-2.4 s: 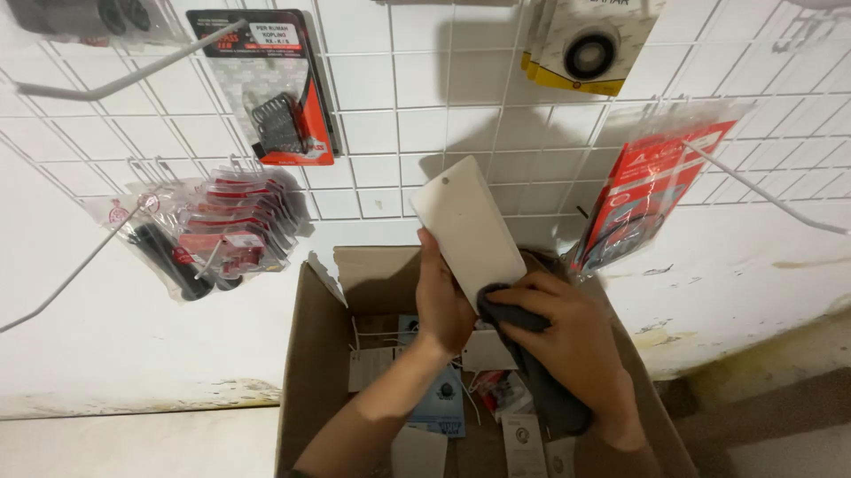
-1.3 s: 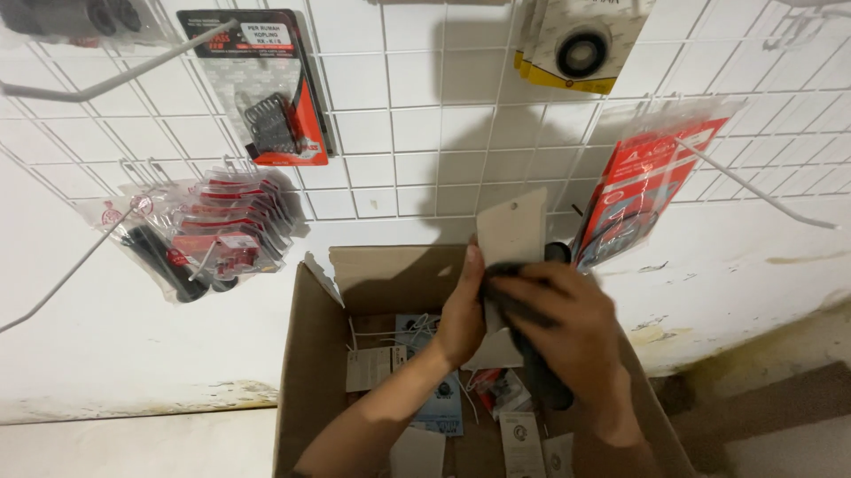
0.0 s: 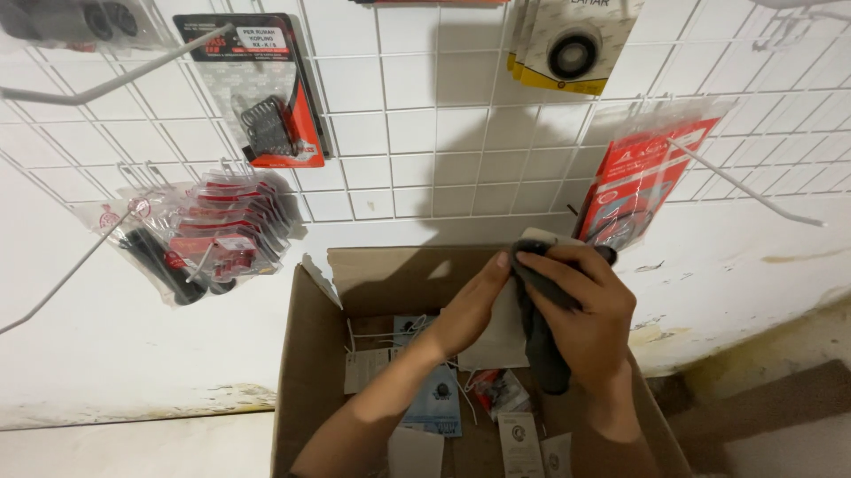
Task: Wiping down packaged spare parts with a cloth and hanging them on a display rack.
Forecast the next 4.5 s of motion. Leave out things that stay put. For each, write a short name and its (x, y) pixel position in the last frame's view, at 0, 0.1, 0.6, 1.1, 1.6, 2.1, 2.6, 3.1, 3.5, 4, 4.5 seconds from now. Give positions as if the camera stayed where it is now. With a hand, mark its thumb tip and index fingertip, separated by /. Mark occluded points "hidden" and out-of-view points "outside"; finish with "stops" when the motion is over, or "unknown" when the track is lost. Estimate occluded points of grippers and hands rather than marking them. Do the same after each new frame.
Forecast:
spare part blister pack with white card back: (513, 292) (512, 285) (508, 290) (504, 256) (482, 253) (447, 236) (450, 235) (478, 253) (489, 258) (493, 257) (507, 281)
dark grey cloth: (543, 319) (553, 312) (546, 315) (519, 334) (525, 341) (507, 363) (531, 348) (535, 328) (535, 318) (520, 326) (566, 302)
left hand: (514, 242)/(512, 230) (509, 241)/(511, 231) (494, 247)/(503, 240) (493, 212)/(489, 214) (440, 219)/(471, 230) (389, 227)/(434, 207) (394, 230)/(435, 210) (434, 205)/(451, 220) (445, 235)/(466, 231) (467, 221)/(471, 218) (496, 237)/(499, 234)
right hand: (525, 273)/(519, 255) (541, 272)/(538, 250) (532, 272)/(530, 253) (500, 302)/(492, 280) (498, 310)/(486, 287) (477, 340)/(465, 313) (503, 317)/(496, 286) (515, 294)/(509, 272) (521, 283)/(516, 261) (502, 295)/(498, 268) (560, 253)/(560, 240)

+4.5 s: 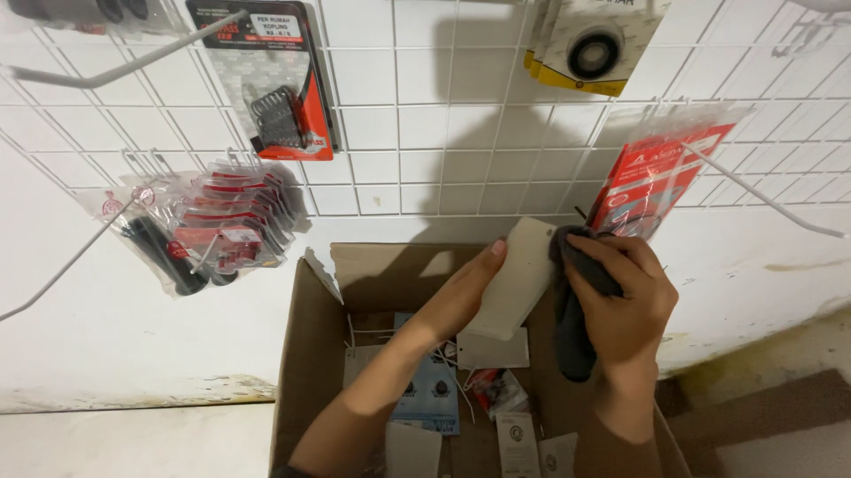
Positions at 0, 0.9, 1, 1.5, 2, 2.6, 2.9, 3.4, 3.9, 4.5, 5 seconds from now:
spare part blister pack with white card back: (516, 280) (517, 278) (514, 271) (496, 253) (453, 230) (501, 249) (500, 250) (506, 258) (518, 283) (518, 292) (507, 276)
dark grey cloth: (574, 303) (570, 306) (566, 315) (552, 331) (515, 355) (532, 330) (535, 322) (548, 310) (561, 306) (553, 306) (540, 314)
left hand: (508, 235)/(508, 232) (508, 245)/(512, 238) (495, 224)/(491, 226) (470, 204)/(485, 217) (397, 223)/(439, 198) (466, 250)/(496, 218) (473, 237)/(493, 210) (475, 232)/(477, 213) (496, 238)/(516, 236) (518, 244)/(535, 229) (490, 217)/(502, 220)
right hand: (570, 253)/(571, 240) (558, 263)/(561, 243) (555, 276)/(554, 250) (529, 299)/(521, 276) (485, 330)/(475, 302) (514, 293)/(514, 261) (519, 285)/(517, 260) (536, 268)/(540, 250) (556, 256)/(566, 242) (547, 266)/(552, 246) (528, 276)/(526, 259)

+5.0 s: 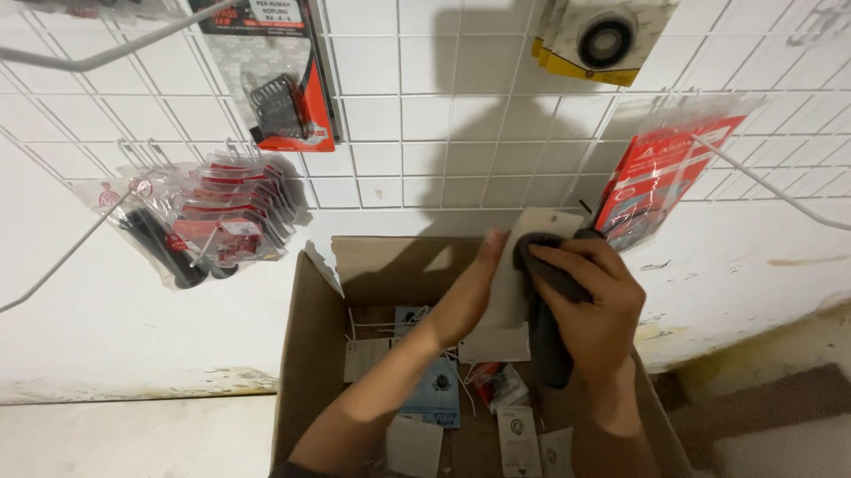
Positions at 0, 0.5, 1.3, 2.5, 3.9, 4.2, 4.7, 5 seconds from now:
spare part blister pack with white card back: (513, 271) (511, 264) (503, 248) (502, 248) (515, 254) (532, 271) (529, 273) (530, 278)
dark grey cloth: (547, 309) (553, 323) (564, 330) (532, 341) (557, 310) (573, 298) (582, 293) (573, 300)
left hand: (497, 211)/(508, 213) (504, 224)/(496, 217) (484, 186)/(481, 204) (458, 236)/(474, 221) (483, 220)/(485, 209) (511, 236)/(506, 227) (515, 230)/(511, 225) (517, 242)/(514, 233)
right hand: (534, 271)/(533, 253) (530, 287)/(527, 267) (534, 291)/(533, 268) (508, 313)/(501, 283) (544, 268)/(546, 246) (564, 252)/(573, 235) (579, 242)/(589, 229) (566, 252)/(575, 237)

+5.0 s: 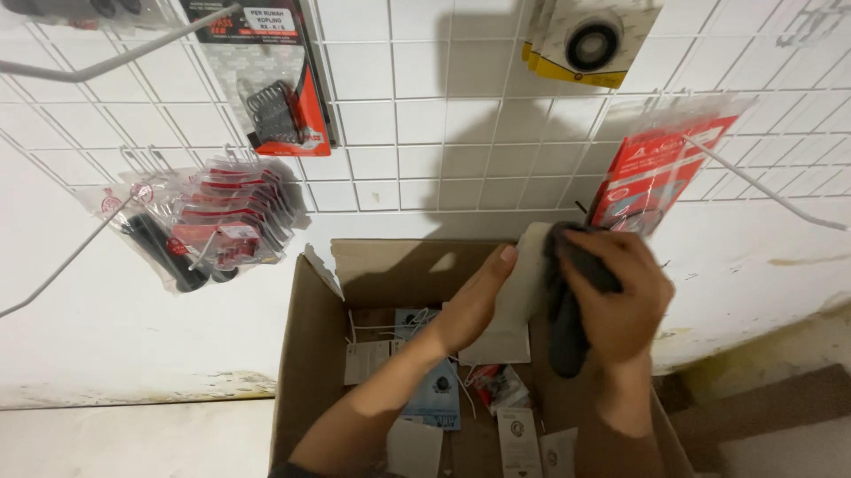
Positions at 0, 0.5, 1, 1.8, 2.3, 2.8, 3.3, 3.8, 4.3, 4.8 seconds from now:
spare part blister pack with white card back: (524, 279) (521, 278) (503, 250) (506, 251) (513, 257) (509, 258) (526, 278) (528, 281) (521, 293) (519, 294)
dark grey cloth: (566, 300) (577, 299) (522, 351) (531, 335) (523, 334) (545, 326) (581, 298) (578, 304) (554, 312) (550, 315)
left hand: (510, 243)/(508, 235) (507, 238)/(504, 235) (454, 227)/(511, 218) (469, 212)/(476, 222) (489, 224)/(499, 221) (470, 230)/(487, 229) (504, 248)/(505, 236) (517, 248)/(524, 230) (534, 246)/(533, 230) (526, 245)/(526, 236)
right hand: (559, 253)/(567, 238) (573, 248)/(580, 234) (489, 331)/(475, 316) (510, 306)/(503, 279) (504, 293)/(496, 274) (524, 285)/(522, 264) (579, 248)/(590, 238) (573, 253)/(583, 241) (544, 271)/(550, 254) (541, 272)/(545, 254)

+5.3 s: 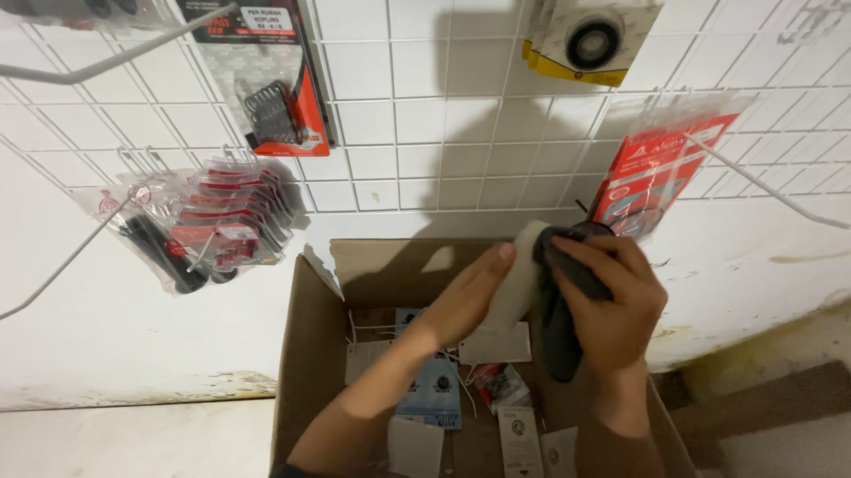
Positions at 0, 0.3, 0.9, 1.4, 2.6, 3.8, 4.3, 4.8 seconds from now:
spare part blister pack with white card back: (517, 279) (498, 259) (456, 227) (452, 229) (488, 247) (534, 245) (537, 249) (527, 279)
dark grey cloth: (560, 304) (553, 345) (536, 343) (534, 346) (544, 313) (580, 328) (549, 280) (569, 241)
left hand: (505, 247)/(506, 240) (473, 216)/(475, 227) (397, 195)/(431, 201) (395, 225)/(437, 194) (443, 206)/(473, 207) (512, 248)/(499, 201) (517, 260)/(528, 220) (513, 270)/(534, 228)
right hand: (554, 262)/(559, 245) (522, 307)/(516, 289) (510, 307)/(502, 288) (504, 318)/(496, 289) (524, 273)/(527, 252) (544, 269)/(566, 249) (547, 259)/(532, 240) (545, 261)/(519, 253)

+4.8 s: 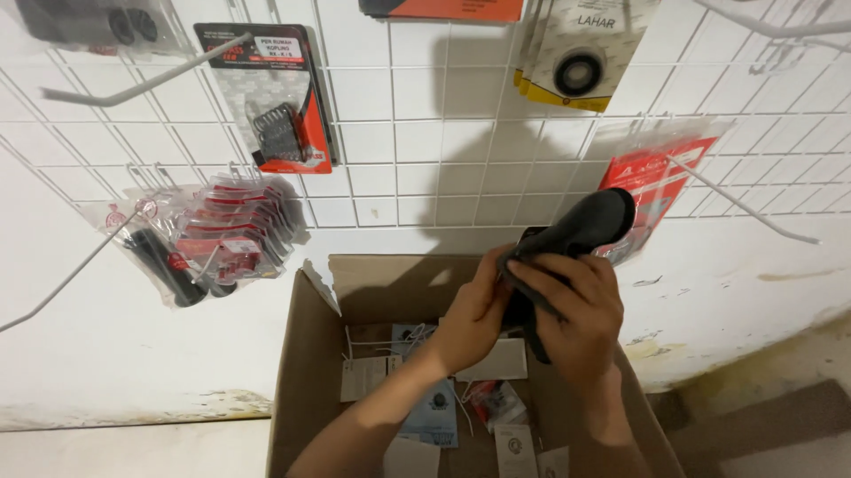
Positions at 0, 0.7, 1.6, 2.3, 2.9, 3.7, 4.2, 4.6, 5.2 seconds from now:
spare part blister pack with white card back: (517, 292) (527, 301) (513, 278) (452, 230) (475, 249) (481, 243) (509, 270) (465, 242) (495, 270)
dark grey cloth: (556, 255) (561, 257) (561, 290) (526, 315) (494, 349) (514, 316) (543, 320) (514, 315) (533, 319)
left hand: (503, 283)/(523, 243) (519, 300)/(530, 245) (501, 276)/(512, 228) (433, 226)/(479, 201) (438, 274)/(487, 228) (433, 215)/(495, 219) (477, 244)/(483, 251) (415, 214)/(473, 211) (463, 221)/(471, 242)
right hand: (534, 275)/(509, 267) (542, 262)/(534, 256) (558, 276)/(540, 258) (522, 300)/(500, 257) (476, 310)/(471, 278) (507, 279)/(494, 263) (544, 297)/(522, 271) (501, 326)/(479, 309) (519, 278)/(517, 265)

